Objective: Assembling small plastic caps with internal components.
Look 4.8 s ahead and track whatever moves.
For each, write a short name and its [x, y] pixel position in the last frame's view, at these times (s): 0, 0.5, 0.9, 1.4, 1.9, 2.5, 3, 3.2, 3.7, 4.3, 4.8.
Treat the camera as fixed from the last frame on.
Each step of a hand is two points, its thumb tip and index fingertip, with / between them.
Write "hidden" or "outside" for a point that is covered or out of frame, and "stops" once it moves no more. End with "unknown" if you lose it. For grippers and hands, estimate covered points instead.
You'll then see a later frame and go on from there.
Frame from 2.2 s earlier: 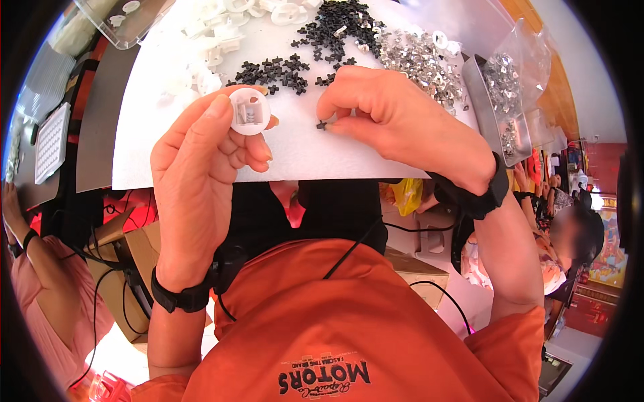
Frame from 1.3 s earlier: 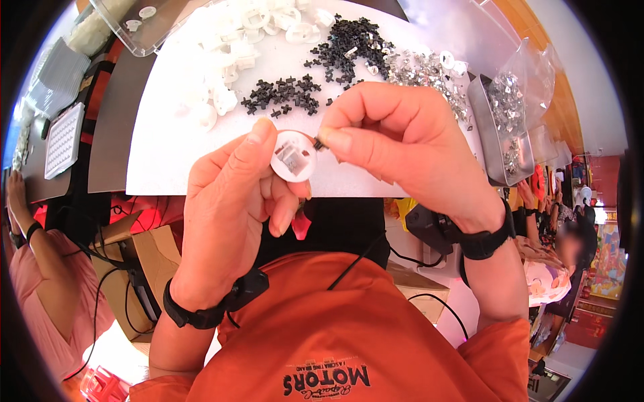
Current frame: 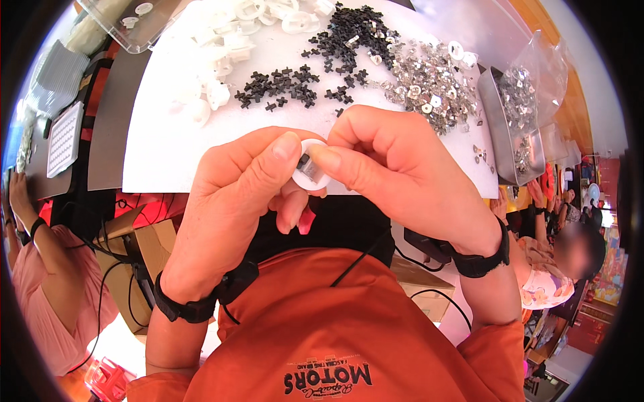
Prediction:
white round plastic cap: [311, 166] [307, 173] [307, 168] [315, 171] [322, 167] [355, 142] hidden hidden hidden hidden hidden
black cross-shaped plastic piece: [304, 161] [301, 169] [303, 162] [311, 162] [319, 161] [350, 134] hidden hidden hidden hidden hidden
white round plastic cap: hidden hidden hidden hidden hidden hidden hidden hidden [303, 93] [332, 110] [324, 116]
left hand: [284, 126]/[323, 152] [284, 179]/[320, 154] [293, 169]/[326, 151] [305, 161]/[329, 157] [308, 166]/[342, 148] [343, 140]/[345, 112] [325, 148]/[337, 135] [327, 154]/[339, 143] [248, 101]/[287, 107] [310, 88]/[344, 77] [302, 110]/[327, 93]
right hand: [317, 159]/[339, 171] [318, 164]/[342, 177] [323, 163]/[340, 174] [328, 167]/[341, 178] [346, 164]/[358, 176] [388, 128]/[397, 143] outside [318, 21]/[317, 12] [319, 74]/[340, 65] [350, 104]/[371, 108] [400, 125]/[406, 123]

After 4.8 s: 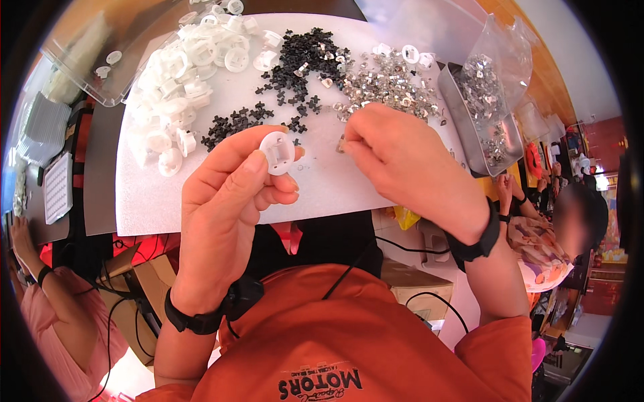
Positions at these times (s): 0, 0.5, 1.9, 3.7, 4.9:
white round plastic cap: [277, 153] [265, 163] [276, 175] [228, 171] [243, 178]
small metal clip: [341, 147] [318, 158] hidden [231, 172] [246, 179]
left hand: [255, 153]/[279, 130] [241, 160]/[270, 143] [258, 180]/[276, 149] [202, 170]/[230, 147] [214, 170]/[247, 155]
right hand: [357, 144]/[363, 141] [338, 159]/[342, 157] [292, 184]/[289, 185] [297, 121]/[306, 117] [348, 160]/[339, 151]

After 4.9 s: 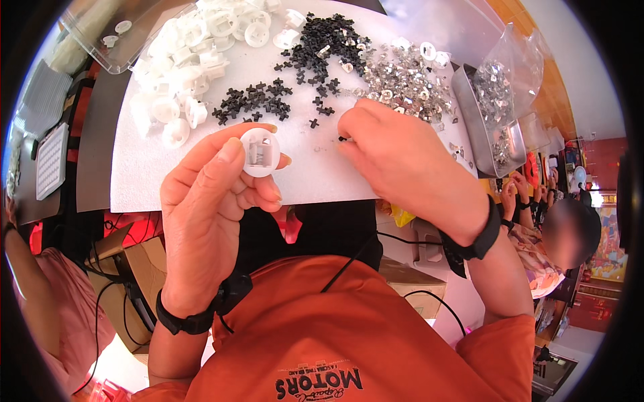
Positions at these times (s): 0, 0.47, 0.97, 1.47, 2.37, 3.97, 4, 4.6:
white round plastic cap: [259, 153] [278, 164] [273, 162] [270, 163] [276, 163] [297, 187] [296, 188] [287, 190]
small metal clip: [262, 154] [282, 166] [276, 164] [273, 165] [278, 165] [298, 189] [297, 191] [288, 192]
black cross-shaped plastic piece: [342, 139] [345, 131] [340, 132] hidden hidden [288, 171] [287, 173] [281, 178]
left hand: [227, 141]/[264, 129] [248, 152]/[285, 140] [245, 152]/[281, 139] [242, 152]/[277, 139] [246, 147]/[287, 141] [263, 136]/[307, 189] [263, 135]/[307, 190] [252, 136]/[298, 179]
right hand: [364, 147]/[355, 137] [360, 129]/[365, 127] [372, 141]/[362, 129] [351, 129]/[346, 123] [350, 134]/[349, 127] [301, 163]/[313, 164] [300, 163]/[312, 164] [286, 169]/[290, 153]

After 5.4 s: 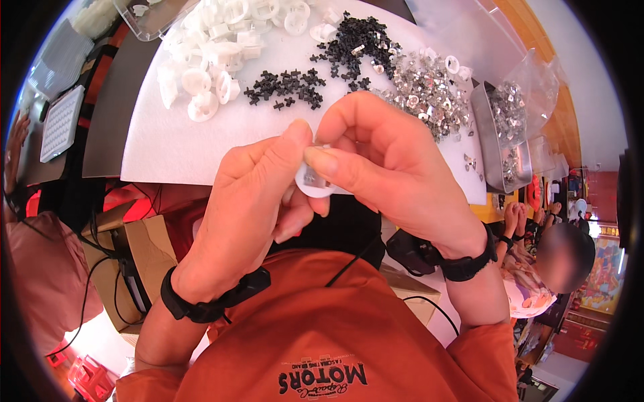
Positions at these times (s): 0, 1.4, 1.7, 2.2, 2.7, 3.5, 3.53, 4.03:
white round plastic cap: [315, 176] [332, 190] [329, 191] [331, 186] [521, 5] hidden hidden hidden
small metal clip: [314, 179] [332, 196] hidden hidden hidden hidden hidden hidden
black cross-shaped plastic piece: hidden [326, 185] [325, 186] [458, 59] [521, 1] hidden hidden hidden
white round plastic cap: [331, 15] [331, 15] [331, 15] [331, 15] [331, 15] [329, 15] [329, 12] [317, 95]
left hand: [292, 123]/[329, 173] [319, 186]/[350, 179] [306, 189]/[338, 180] [326, 178]/[335, 177] [405, 349]/[480, 270] [303, 175]/[339, 149] [299, 163]/[333, 140] [280, 83]/[329, 89]
right hand: [321, 160]/[330, 152] [344, 189]/[357, 195] [340, 190]/[352, 193] [344, 188]/[349, 187] [531, 21]/[526, 20] [341, 17]/[348, 26] [342, 14]/[350, 23] [359, 133]/[346, 105]

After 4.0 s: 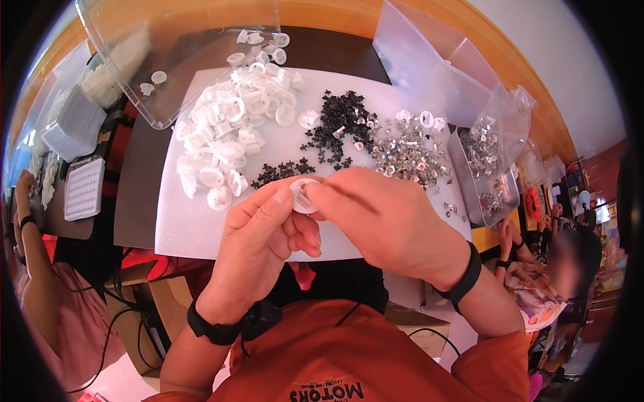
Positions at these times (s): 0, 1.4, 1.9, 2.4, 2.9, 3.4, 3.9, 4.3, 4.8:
white round plastic cap: [305, 195] [323, 230] [319, 229] [319, 233] [315, 235] [311, 232] [312, 228] [304, 234] [297, 221]
small metal clip: hidden [381, 202] [363, 211] [324, 235] [317, 238] [313, 233] [308, 230] [304, 227] [300, 223]
left hand: [277, 189]/[315, 183] [308, 224]/[328, 221] [303, 224]/[324, 220] [300, 223]/[325, 220] [297, 226]/[322, 221] [291, 223]/[317, 216] [304, 238]/[314, 210] [300, 248]/[303, 214] [282, 219]/[302, 204]
right hand: [339, 219]/[327, 200] [396, 212]/[398, 211] [379, 218]/[380, 215] [339, 238]/[336, 236] [337, 247]/[325, 238] [339, 260]/[330, 237] [323, 239]/[321, 240] [316, 244]/[313, 246] [363, 191]/[354, 182]

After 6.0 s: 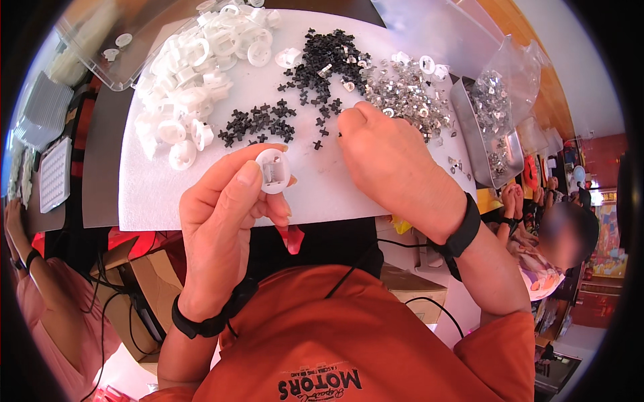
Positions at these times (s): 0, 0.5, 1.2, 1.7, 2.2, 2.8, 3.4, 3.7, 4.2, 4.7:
white round plastic cap: [272, 171] [268, 180] [268, 180] [269, 182] [289, 203] [283, 207] [285, 211] [301, 196] [282, 187] [277, 185]
small metal clip: [275, 173] [272, 183] [271, 182] [273, 184] [291, 206] [285, 211] [286, 215] [303, 200] [285, 190] [278, 189]
black cross-shaped plastic piece: [340, 134] [335, 144] [331, 154] [311, 168] [279, 190] [271, 196] [287, 197] [293, 197] [274, 187] [269, 181]
left hand: [245, 167]/[277, 148] [242, 174]/[274, 157] [243, 173]/[274, 159] [239, 170]/[274, 162] [248, 168]/[292, 202] [243, 163]/[289, 202] [250, 172]/[296, 194] [264, 171]/[303, 176] [257, 182]/[286, 168] [260, 189]/[285, 165]
right hand: [351, 142]/[358, 136] [349, 146]/[350, 141] [343, 156]/[344, 149] [339, 161]/[341, 157] [298, 186]/[295, 182] [287, 199]/[282, 186] [284, 202]/[283, 185] [305, 191]/[317, 192] [295, 191]/[309, 202] [291, 193]/[311, 200]

